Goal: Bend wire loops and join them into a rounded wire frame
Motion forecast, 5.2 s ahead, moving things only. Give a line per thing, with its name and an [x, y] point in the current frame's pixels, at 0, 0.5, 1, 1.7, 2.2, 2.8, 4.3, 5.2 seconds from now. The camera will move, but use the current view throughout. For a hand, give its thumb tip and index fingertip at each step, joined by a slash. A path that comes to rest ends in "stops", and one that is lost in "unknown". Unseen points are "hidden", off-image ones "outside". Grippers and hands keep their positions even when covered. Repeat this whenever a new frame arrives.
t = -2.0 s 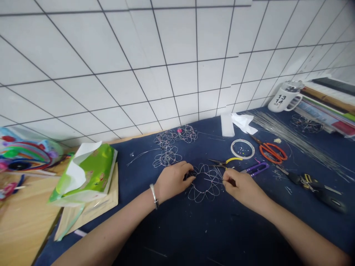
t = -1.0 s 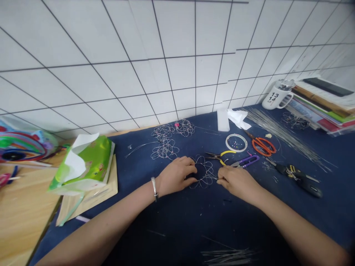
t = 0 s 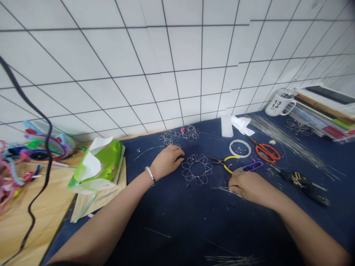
small looped wire flower: [168, 153] [167, 153] [152, 155] stops
short silver wire piece: [223, 188] [217, 176] [216, 168] [211, 173] [213, 166] [212, 160] stops
left hand: [184, 158]/[185, 156] [175, 152]/[173, 152] [185, 164]/[188, 160] [201, 173]/[206, 170] [207, 168]/[206, 173] [204, 161]/[207, 163] [212, 155]/[210, 156] [212, 154]/[210, 156]
right hand: [232, 187]/[236, 193] [226, 179]/[225, 183] [223, 173]/[222, 176] [223, 177]/[217, 175] [220, 171]/[217, 172] [217, 163]/[215, 165] [216, 154]/[213, 152] [215, 154]/[213, 154]

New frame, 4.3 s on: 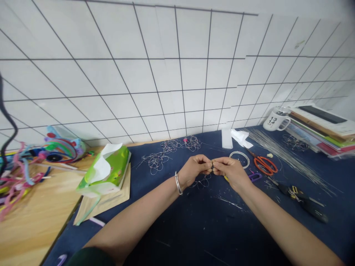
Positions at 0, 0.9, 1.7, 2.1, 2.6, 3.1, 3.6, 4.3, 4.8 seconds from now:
short silver wire piece: [212, 167] [211, 167] [217, 178] hidden hidden hidden hidden hidden hidden
short silver wire piece: hidden hidden hidden [223, 204] [224, 199] [225, 199] [224, 191] [215, 173] [215, 172]
left hand: [212, 165]/[210, 165] [212, 163]/[210, 165] [216, 177]/[216, 178] [220, 187]/[222, 187] [216, 182]/[220, 183] [221, 201]/[225, 202] [216, 190]/[215, 194] [205, 175]/[209, 177] [213, 173]/[213, 173]
right hand: [216, 163]/[213, 162] [215, 163]/[213, 163] [230, 205]/[233, 201] [231, 205]/[233, 206] [232, 202]/[236, 205] [231, 200]/[232, 202] [232, 193]/[231, 198] [220, 178]/[219, 181] [219, 174]/[218, 173]

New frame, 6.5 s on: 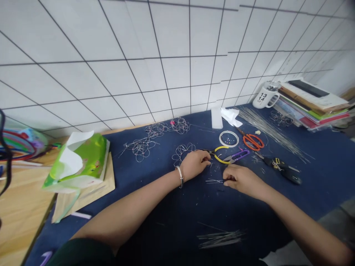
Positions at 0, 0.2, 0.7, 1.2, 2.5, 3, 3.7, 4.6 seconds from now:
short silver wire piece: hidden [218, 183] [220, 179] [210, 158] [210, 156] [210, 157] [213, 158] hidden
left hand: [209, 163]/[211, 161] [209, 161]/[211, 160] [213, 179]/[216, 181] [207, 164]/[206, 166] [209, 155]/[208, 155] [211, 154]/[209, 155] [210, 156]/[209, 158] [218, 181]/[219, 182]
right hand: [227, 183]/[228, 182] [228, 184]/[230, 185] [230, 178]/[232, 182] [218, 163]/[215, 166] [214, 155]/[213, 155] [214, 155]/[213, 155] [220, 159]/[219, 157] [231, 183]/[232, 186]

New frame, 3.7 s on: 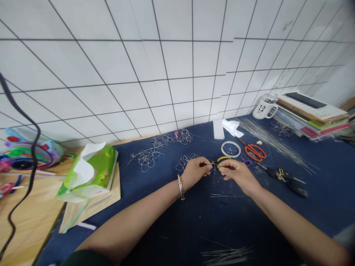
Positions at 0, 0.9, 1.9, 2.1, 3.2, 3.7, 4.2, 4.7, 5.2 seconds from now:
short silver wire piece: hidden [225, 193] [223, 185] [219, 183] [214, 166] [215, 167] [215, 169] [215, 169] [218, 177]
left hand: [212, 167]/[211, 168] [220, 192]/[222, 193] [208, 184]/[211, 189] [207, 182]/[210, 187] [209, 166]/[210, 169] [214, 166]/[213, 169] [214, 166]/[213, 168] [214, 166]/[214, 168] [216, 175]/[218, 176]
right hand: [222, 169]/[221, 167] [234, 194]/[235, 197] [234, 188]/[233, 189] [230, 184]/[226, 187] [219, 170]/[218, 171] [219, 167]/[219, 166] [218, 167]/[218, 167] [219, 168]/[218, 167] [236, 197]/[237, 199]

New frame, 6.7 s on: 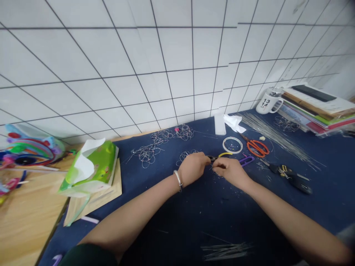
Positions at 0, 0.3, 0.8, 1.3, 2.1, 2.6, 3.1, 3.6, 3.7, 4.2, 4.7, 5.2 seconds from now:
short silver wire piece: [212, 164] [213, 163] [213, 164] [213, 165] [216, 173] hidden hidden hidden hidden hidden hidden hidden
short silver wire piece: [160, 231] [160, 231] [160, 231] [160, 231] [161, 230] [211, 177] [221, 161] [219, 162] [218, 163] [219, 159] [219, 162] [219, 163]
left hand: [206, 163]/[210, 166] [210, 163]/[212, 165] [213, 162]/[213, 163] [214, 162]/[214, 163] [158, 229]/[156, 232] [206, 183]/[207, 182] [215, 164]/[219, 165] [211, 164]/[212, 169] [211, 165]/[212, 169] [217, 160]/[217, 161] stops
right hand: [215, 169]/[215, 170] [215, 168]/[215, 167] [216, 164]/[216, 165] [216, 164]/[216, 164] [221, 173]/[223, 175] [216, 181]/[212, 178] [233, 162]/[224, 162] [227, 168]/[224, 171] [226, 168]/[222, 171] [223, 164]/[222, 163] [223, 162]/[223, 161] [223, 161]/[223, 162]

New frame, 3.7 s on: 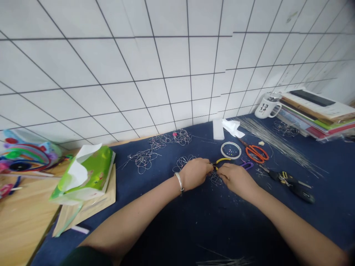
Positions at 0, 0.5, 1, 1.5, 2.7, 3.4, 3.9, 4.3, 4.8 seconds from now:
left hand: [207, 172]/[209, 176] [214, 166]/[214, 167] [217, 167]/[215, 167] [216, 166]/[215, 167] [212, 167]/[215, 166] [214, 169]/[218, 168] [213, 169]/[217, 168] [214, 170]/[216, 171] [216, 172]/[219, 173]
right hand: [224, 174]/[220, 178] [219, 171]/[219, 170] [220, 168]/[220, 168] [219, 168]/[220, 168] [223, 178]/[219, 162] [223, 178]/[219, 163] [223, 177]/[219, 164] [221, 177]/[219, 167] [219, 176]/[219, 168]

